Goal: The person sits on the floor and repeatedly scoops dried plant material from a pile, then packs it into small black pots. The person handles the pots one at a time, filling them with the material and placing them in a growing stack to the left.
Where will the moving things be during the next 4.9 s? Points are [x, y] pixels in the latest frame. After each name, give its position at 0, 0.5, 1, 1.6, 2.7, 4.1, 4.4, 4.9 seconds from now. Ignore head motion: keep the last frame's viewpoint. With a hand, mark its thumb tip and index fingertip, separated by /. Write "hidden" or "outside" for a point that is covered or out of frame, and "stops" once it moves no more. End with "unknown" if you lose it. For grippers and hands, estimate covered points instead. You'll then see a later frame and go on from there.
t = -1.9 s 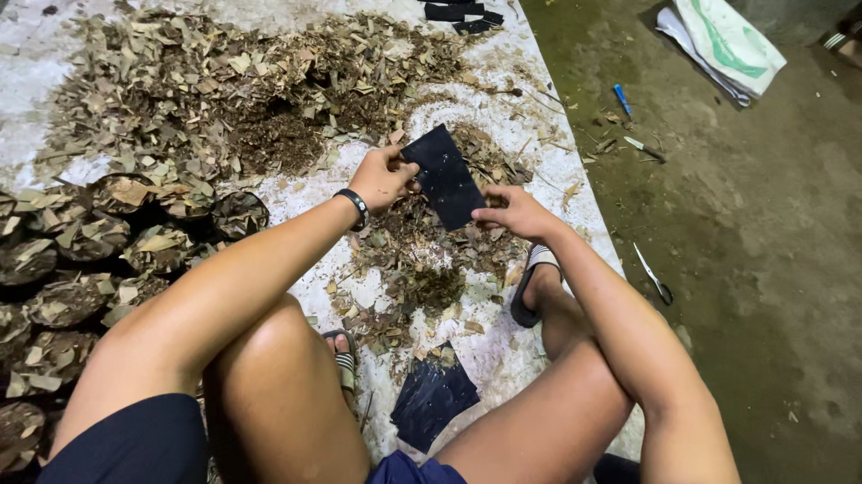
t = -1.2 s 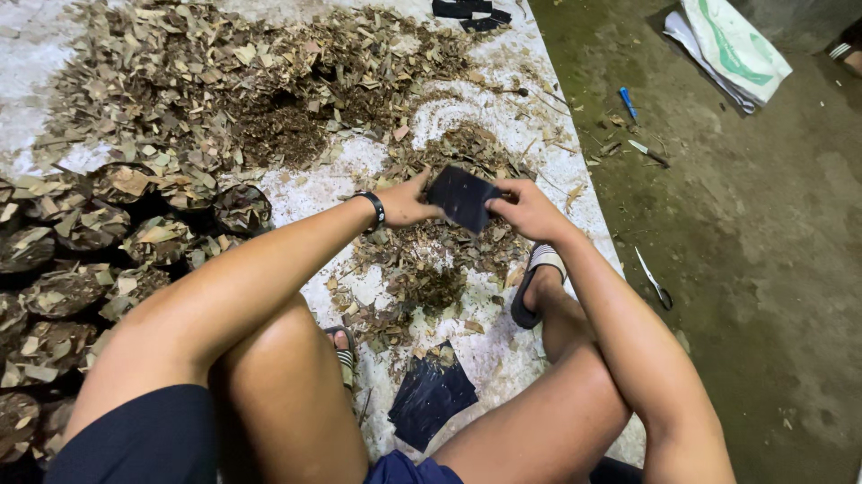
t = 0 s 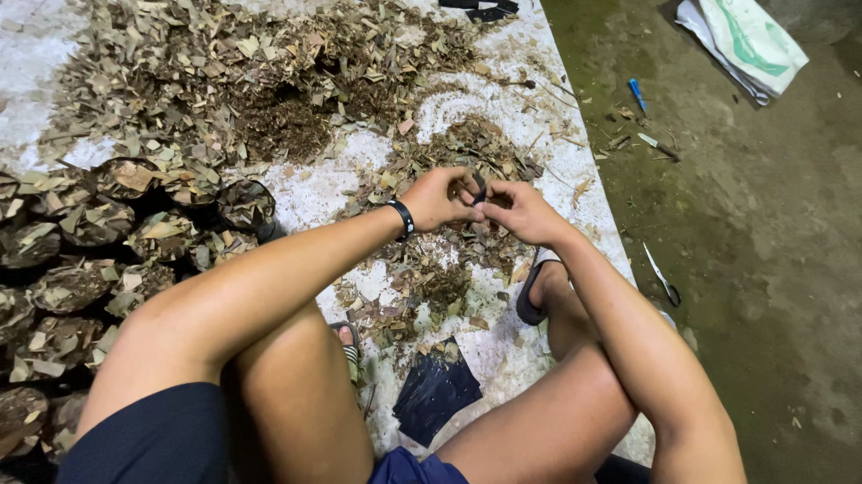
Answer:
small black plastic planting bag: [478, 190] [473, 199] [477, 192] [481, 190] [476, 196] [464, 201] [455, 211] [460, 216]
left hand: [480, 219]/[472, 195] [464, 203]/[465, 194] [466, 197]/[464, 187] [461, 194]/[456, 189] [437, 201]/[429, 199] [430, 198]/[439, 183] [435, 192]/[441, 183] [447, 202]/[449, 194]
right hand: [480, 208]/[481, 210] [474, 210]/[483, 210] [484, 197]/[494, 199] [501, 191]/[496, 182] [516, 208]/[516, 197] [497, 198]/[503, 189] [462, 238]/[453, 214] [456, 268]/[464, 248]

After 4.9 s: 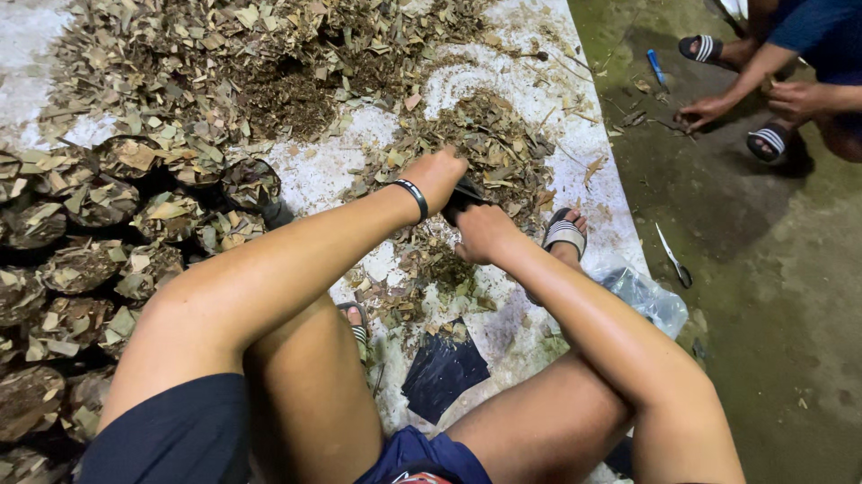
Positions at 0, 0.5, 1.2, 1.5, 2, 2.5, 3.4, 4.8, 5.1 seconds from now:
small black plastic planting bag: [465, 198] [465, 198] [478, 189] [489, 197] [475, 207] [456, 207] [440, 166] [409, 129] [402, 125]
left hand: [451, 184]/[454, 176] [453, 193]/[455, 185] [456, 188]/[463, 177] [461, 203]/[468, 191] [458, 200]/[464, 190] [433, 199]/[434, 185] [423, 156]/[425, 152] [382, 121]/[386, 112] [381, 115]/[381, 109]
right hand: [462, 251]/[470, 231] [459, 205]/[462, 204] [472, 214]/[469, 207] [471, 221]/[468, 215] [460, 230]/[458, 231] [470, 237]/[461, 233] [466, 208]/[458, 187] [407, 200]/[410, 182] [388, 180]/[385, 158]

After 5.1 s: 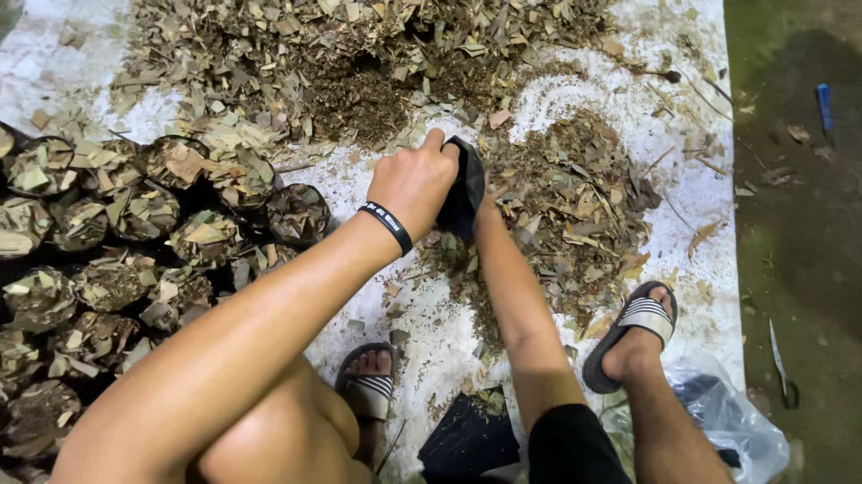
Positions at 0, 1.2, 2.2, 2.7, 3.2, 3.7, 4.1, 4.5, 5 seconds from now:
small black plastic planting bag: [462, 187] [494, 218] [462, 245] [473, 242] [469, 251] [478, 250] [480, 242] [460, 298] [454, 310]
handful of dried leaves and soil: hidden hidden hidden [520, 271] [556, 243] [531, 240] [509, 245] [468, 295] [455, 307]
left hand: [437, 169]/[439, 161] [476, 193]/[475, 188] [450, 216]/[451, 216] [450, 235]/[463, 214] [455, 251]/[461, 233] [468, 259]/[469, 242] [476, 250]/[480, 234] [457, 288]/[449, 267] [442, 313]/[452, 285]
right hand: [434, 200]/[436, 172] [488, 322]/[528, 260] [508, 274]/[507, 246] [511, 285]/[530, 262] [559, 258]/[569, 242] [540, 252]/[556, 235] [500, 275]/[523, 236] [474, 320]/[477, 275] [458, 329]/[459, 302]

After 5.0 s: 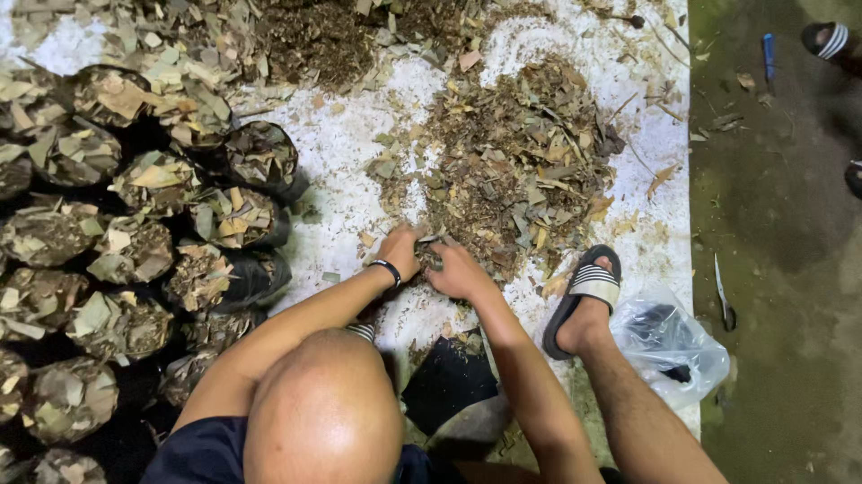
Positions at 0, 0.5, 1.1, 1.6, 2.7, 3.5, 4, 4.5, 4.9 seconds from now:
left hand: [416, 259]/[425, 232] [420, 263]/[434, 235] [417, 266]/[426, 248] [424, 268]/[413, 264] [412, 244]/[409, 240] [417, 239]/[418, 234] [414, 250]/[405, 251] [409, 241]/[396, 248] [406, 238]/[400, 223]
right hand: [432, 273]/[433, 248] [432, 273]/[439, 260] [428, 272]/[432, 264] [441, 263]/[445, 253] [420, 260]/[420, 231] [415, 260]/[423, 262] [427, 258]/[425, 231] [443, 249]/[414, 215] [436, 260]/[427, 233]

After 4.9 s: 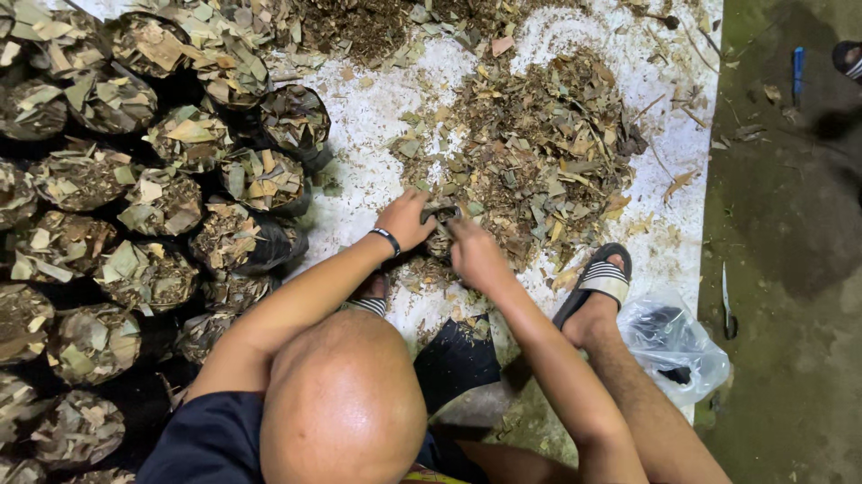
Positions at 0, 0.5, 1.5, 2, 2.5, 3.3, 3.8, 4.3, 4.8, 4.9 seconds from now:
left hand: [431, 218]/[426, 203] [427, 217]/[439, 207] [412, 220]/[417, 215] [426, 219]/[405, 201] [416, 221]/[419, 215] [421, 235]/[415, 213] [415, 220]/[414, 212] [408, 201]/[404, 202] [405, 220]/[404, 217] [405, 213]/[405, 213]
right hand: [460, 243]/[453, 215] [415, 262]/[422, 246] [433, 266]/[422, 234] [444, 240]/[430, 218] [427, 256]/[426, 232] [450, 242]/[434, 225] [441, 242]/[431, 213] stops

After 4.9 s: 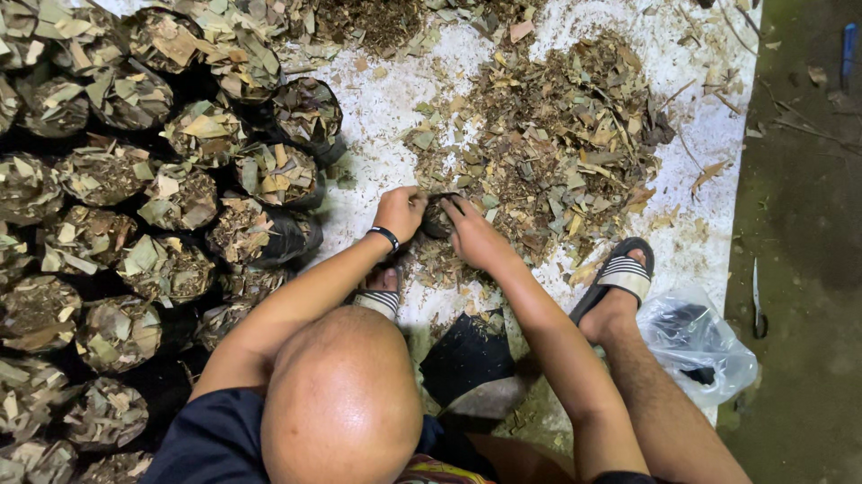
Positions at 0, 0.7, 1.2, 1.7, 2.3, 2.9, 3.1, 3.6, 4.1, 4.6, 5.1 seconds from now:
handful of dried leaves and soil: hidden hidden hidden [531, 159] [514, 199] [491, 199] [455, 213] [449, 208] [449, 206] [450, 210] hidden
left hand: [421, 200]/[421, 199] [435, 203]/[435, 200] [438, 201]/[441, 187] [434, 206]/[446, 182] [432, 209]/[444, 205] [437, 213]/[444, 203] [438, 216]/[443, 203] [435, 213]/[447, 198] stops
right hand: [459, 233]/[447, 200] [450, 242]/[438, 215] [471, 231]/[456, 214] [493, 209]/[520, 142] [510, 221]/[497, 206] [474, 211]/[491, 192] [452, 240]/[445, 217] [465, 228]/[456, 219] [462, 227]/[454, 216] [458, 226]/[451, 211] [448, 211]/[449, 200]

